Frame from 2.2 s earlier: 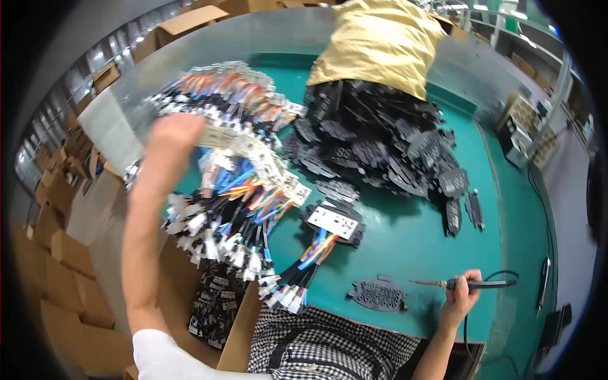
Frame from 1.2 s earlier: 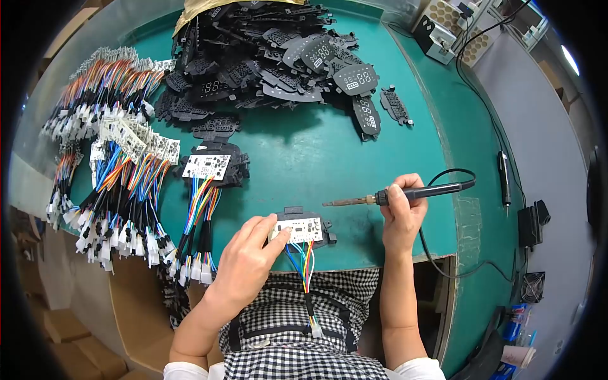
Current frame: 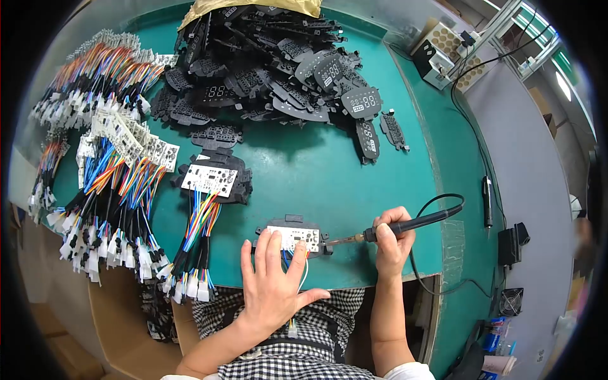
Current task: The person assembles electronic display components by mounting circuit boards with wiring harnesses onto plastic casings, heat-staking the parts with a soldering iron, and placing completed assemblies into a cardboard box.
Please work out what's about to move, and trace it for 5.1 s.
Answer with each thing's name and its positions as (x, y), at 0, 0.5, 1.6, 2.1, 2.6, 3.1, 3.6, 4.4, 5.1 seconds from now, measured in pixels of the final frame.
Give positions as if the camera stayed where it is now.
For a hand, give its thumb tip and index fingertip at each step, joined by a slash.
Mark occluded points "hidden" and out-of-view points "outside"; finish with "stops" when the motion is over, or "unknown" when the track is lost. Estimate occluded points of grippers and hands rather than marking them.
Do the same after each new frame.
soldering iron: (382, 232) (374, 233) (373, 232) (373, 222) (373, 211) (363, 207) (363, 207) (363, 210) (362, 213)
left hand: (325, 290)/(299, 248) (298, 275)/(298, 247) (295, 275)/(298, 246) (297, 274)/(298, 247) (296, 267)/(299, 249) (297, 266)/(298, 250) (296, 266)/(298, 250) (296, 267)/(299, 249) (295, 277)/(299, 247)
right hand: (379, 225)/(384, 226) (368, 230)/(377, 225) (365, 230)/(375, 228) unknown

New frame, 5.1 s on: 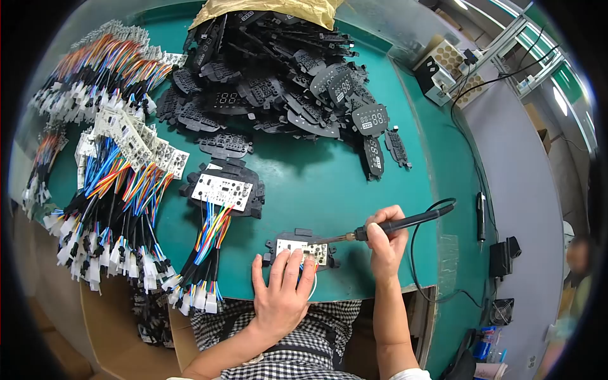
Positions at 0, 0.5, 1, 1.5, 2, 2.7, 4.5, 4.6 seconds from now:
soldering iron: (372, 230) (343, 228) (342, 228) (342, 230) (342, 230) (366, 231) (345, 237) (346, 237)
right hand: (367, 226)/(378, 223) (334, 225)/(344, 221) (333, 225)/(343, 221) (332, 226)/(342, 222) (332, 226)/(342, 222) (360, 225)/(369, 222) (337, 237)/(346, 231) (337, 237)/(346, 231)

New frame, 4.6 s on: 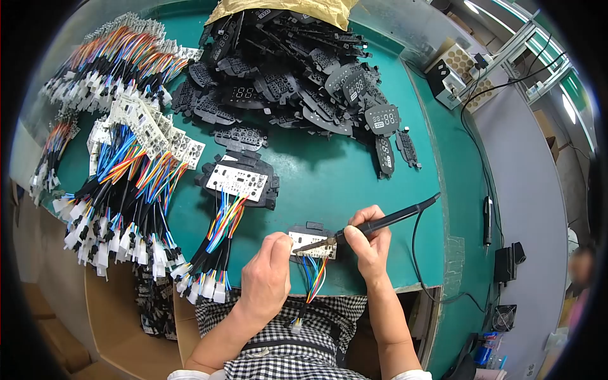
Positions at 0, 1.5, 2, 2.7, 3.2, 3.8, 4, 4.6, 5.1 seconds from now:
soldering iron: (356, 231) (397, 172) (348, 210) (396, 241) (387, 232) (379, 243) stops
white circuit board with wires: hidden (240, 192) (233, 175) stops
black plastic display casing: hidden (246, 187) (237, 172) stops
black plastic display casing: (384, 155) (394, 154) (352, 252) (325, 260) (317, 255) stops
right hand: (348, 230)/(357, 225) (398, 175)/(404, 165) (355, 230)/(348, 226) (434, 230)/(395, 211) (399, 244)/(384, 221) (377, 235)/(384, 236) (371, 237)/(379, 237) stops

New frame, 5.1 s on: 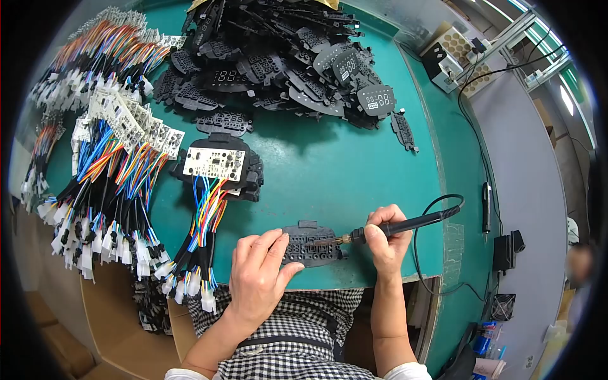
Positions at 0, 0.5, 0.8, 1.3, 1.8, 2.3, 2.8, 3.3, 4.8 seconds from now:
soldering iron: (371, 232) (391, 230) (407, 227) (406, 221) (406, 222) (404, 218) (404, 223) stops
black plastic display casing: (309, 246) (310, 245) (307, 243) (307, 243) (307, 243) (307, 243) (308, 242) (302, 235) (305, 236)
white circuit board with wires: hidden hidden hidden hidden hidden (307, 254) (313, 249) (306, 241) (306, 244)
left hand: (297, 268)/(286, 239) (295, 276)/(285, 242) (75, 229)/(67, 196) (106, 118)/(114, 107) unknown
right hand: (365, 226)/(374, 228) (387, 218)/(395, 223) (413, 215)/(414, 221) (412, 210)/(412, 216) (411, 209)/(412, 215) (408, 205)/(408, 213) (409, 209)/(409, 217) (408, 211)/(407, 219) (406, 215)/(407, 218)

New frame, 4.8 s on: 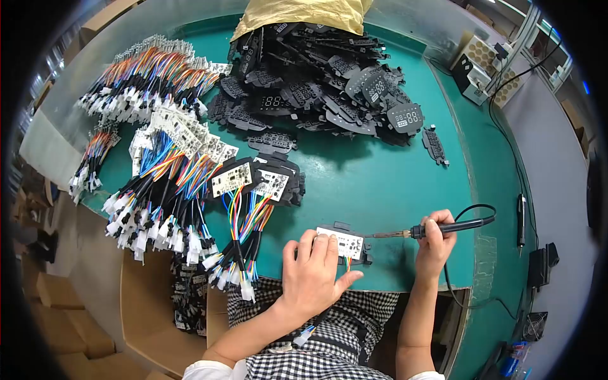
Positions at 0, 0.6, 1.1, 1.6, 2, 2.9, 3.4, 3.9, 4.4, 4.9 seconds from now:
soldering iron: (426, 230) (414, 243) (411, 243) (410, 242) (409, 242) (417, 242) (405, 223) stops
left hand: (349, 269)/(334, 241) (344, 283)/(344, 250) unknown
right hand: (429, 220)/(431, 223) (413, 236)/(419, 238) (409, 237)/(417, 238) (406, 237)/(416, 239) (406, 237)/(416, 237) (417, 234)/(424, 235) (403, 214)/(409, 215) stops

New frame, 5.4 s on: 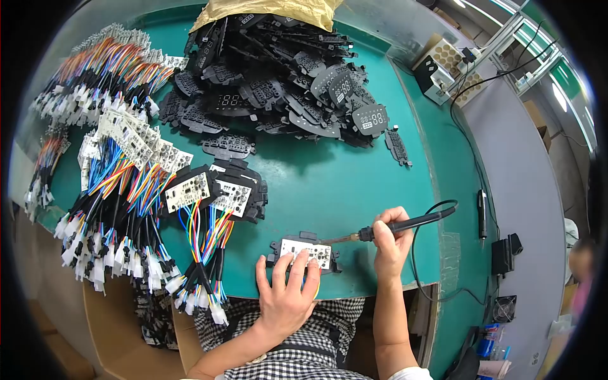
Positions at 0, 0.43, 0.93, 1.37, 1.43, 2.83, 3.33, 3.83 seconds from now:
soldering iron: (376, 232) (345, 230) hidden hidden hidden (354, 240) (348, 240) (347, 238)
right hand: (376, 224)/(382, 224) (339, 224)/(349, 223) unknown

